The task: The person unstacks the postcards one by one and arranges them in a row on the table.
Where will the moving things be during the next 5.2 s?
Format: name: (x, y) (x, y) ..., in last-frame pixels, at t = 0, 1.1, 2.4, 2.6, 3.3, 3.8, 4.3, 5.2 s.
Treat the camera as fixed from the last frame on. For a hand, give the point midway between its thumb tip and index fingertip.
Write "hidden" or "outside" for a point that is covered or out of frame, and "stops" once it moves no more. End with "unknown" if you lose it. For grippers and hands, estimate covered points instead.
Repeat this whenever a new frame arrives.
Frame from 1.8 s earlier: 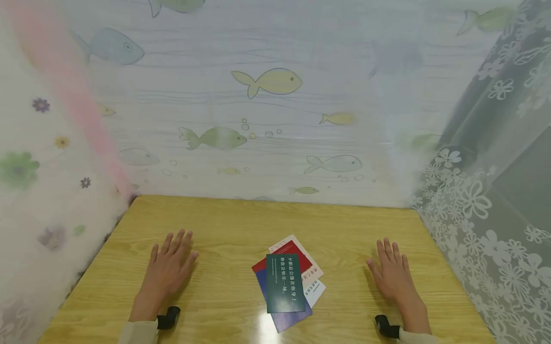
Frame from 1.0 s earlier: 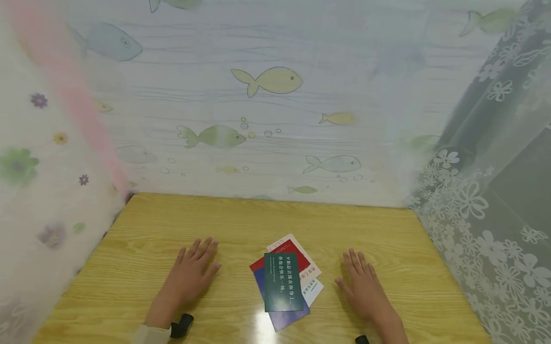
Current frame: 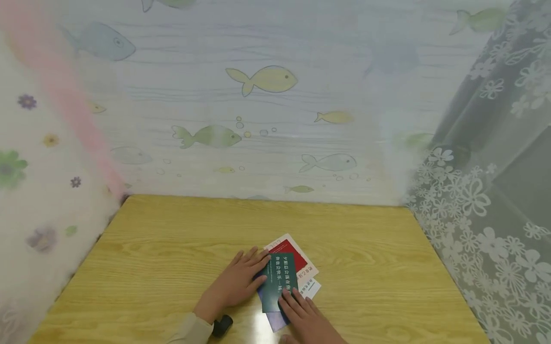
dark green postcard: (280, 282) (283, 284) (282, 288) (282, 289) (281, 288) (283, 287) (282, 285) (282, 268)
blue postcard: (275, 316) (277, 306) (297, 306) stops
red postcard: (284, 250) (263, 261) (264, 284) stops
left hand: (266, 267) (264, 309) (260, 283) (259, 284) (259, 285) (259, 285) (258, 283) (255, 268)
right hand: (275, 315) (298, 303) (306, 291) (305, 291) (306, 291) (307, 289) (307, 286) (306, 268)

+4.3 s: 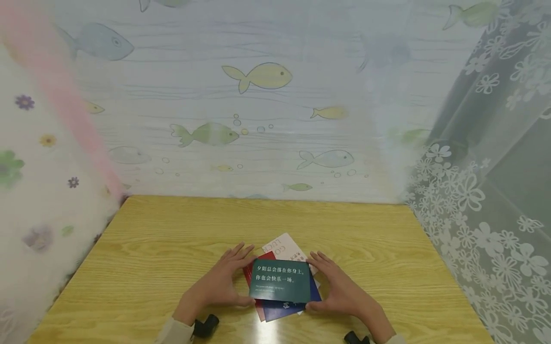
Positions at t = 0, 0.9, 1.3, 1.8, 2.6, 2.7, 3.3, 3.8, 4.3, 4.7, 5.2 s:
dark green postcard: (280, 280) (280, 263) (276, 257) (273, 250) (268, 239) (267, 238) (265, 226) (263, 219) stops
left hand: (255, 277) (253, 263) (249, 255) (247, 249) (244, 239) (243, 237) (242, 226) (240, 220) (239, 216) (239, 215) unknown
right hand: (304, 281) (302, 263) (298, 256) unknown

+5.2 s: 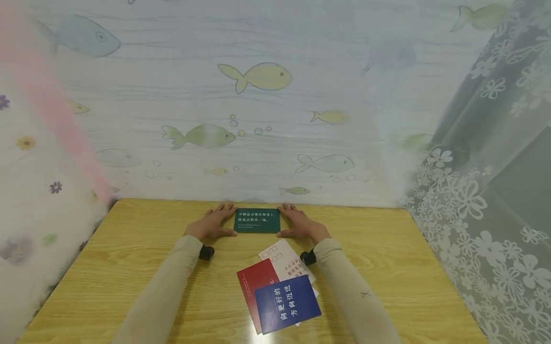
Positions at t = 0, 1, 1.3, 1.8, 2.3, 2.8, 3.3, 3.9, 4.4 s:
right hand: (276, 220) (272, 218) (279, 232) (292, 270) (303, 293) (306, 297) stops

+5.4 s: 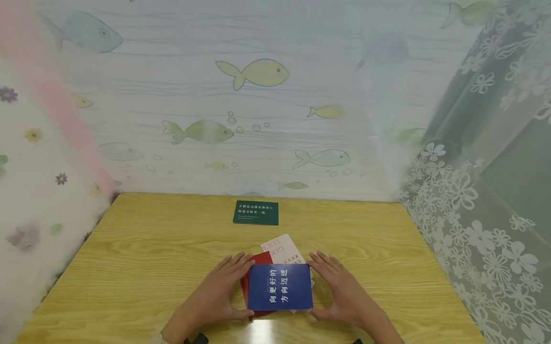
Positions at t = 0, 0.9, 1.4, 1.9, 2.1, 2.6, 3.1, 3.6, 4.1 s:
blue postcard: (281, 287) (280, 286) (281, 285) (284, 283) (286, 282) (292, 276) (294, 271) (297, 265) (300, 261)
left hand: (253, 286) (253, 284) (254, 283) (258, 282) (260, 280) (265, 275) (268, 270) (272, 263) (276, 257)
right hand: (305, 286) (304, 285) (305, 284) (308, 282) (310, 281) (315, 277) unknown

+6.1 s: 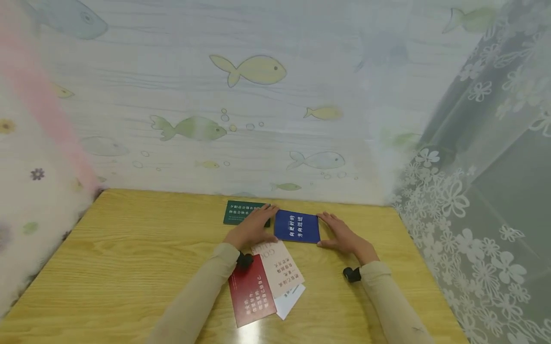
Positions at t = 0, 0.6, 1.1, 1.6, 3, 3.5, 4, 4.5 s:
red postcard: (251, 289) (251, 289) (251, 289) (251, 289) (251, 289) (251, 296) (245, 305) (247, 306)
left hand: (276, 223) (275, 218) (274, 214) (273, 215) (254, 251) (241, 280) (230, 308) (231, 299)
right hand: (315, 228) (313, 221) (311, 219) (309, 217) (272, 283) (255, 331) (263, 322) (276, 302)

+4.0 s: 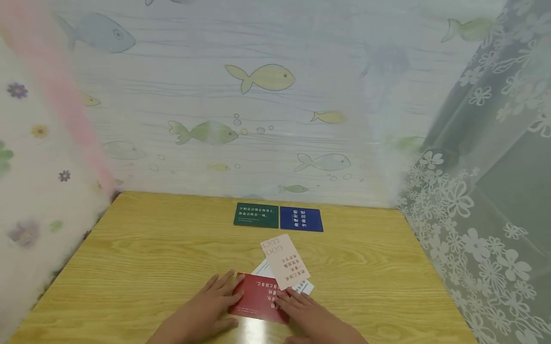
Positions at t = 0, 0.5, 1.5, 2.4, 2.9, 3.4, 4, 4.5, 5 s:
pale pink postcard: (285, 262) (285, 262) (277, 277) (274, 286) (275, 287) (276, 287) (277, 285) (278, 281) (281, 277)
white postcard: (291, 286) (291, 291) (278, 260) stops
left hand: (242, 305) (243, 296) (259, 273) (251, 278) (251, 282) (251, 281) (252, 283) (253, 277) (256, 275)
right hand: (274, 319) (286, 299) (294, 289) (295, 292) (297, 290) (297, 291) (298, 287) (301, 284) (305, 280)

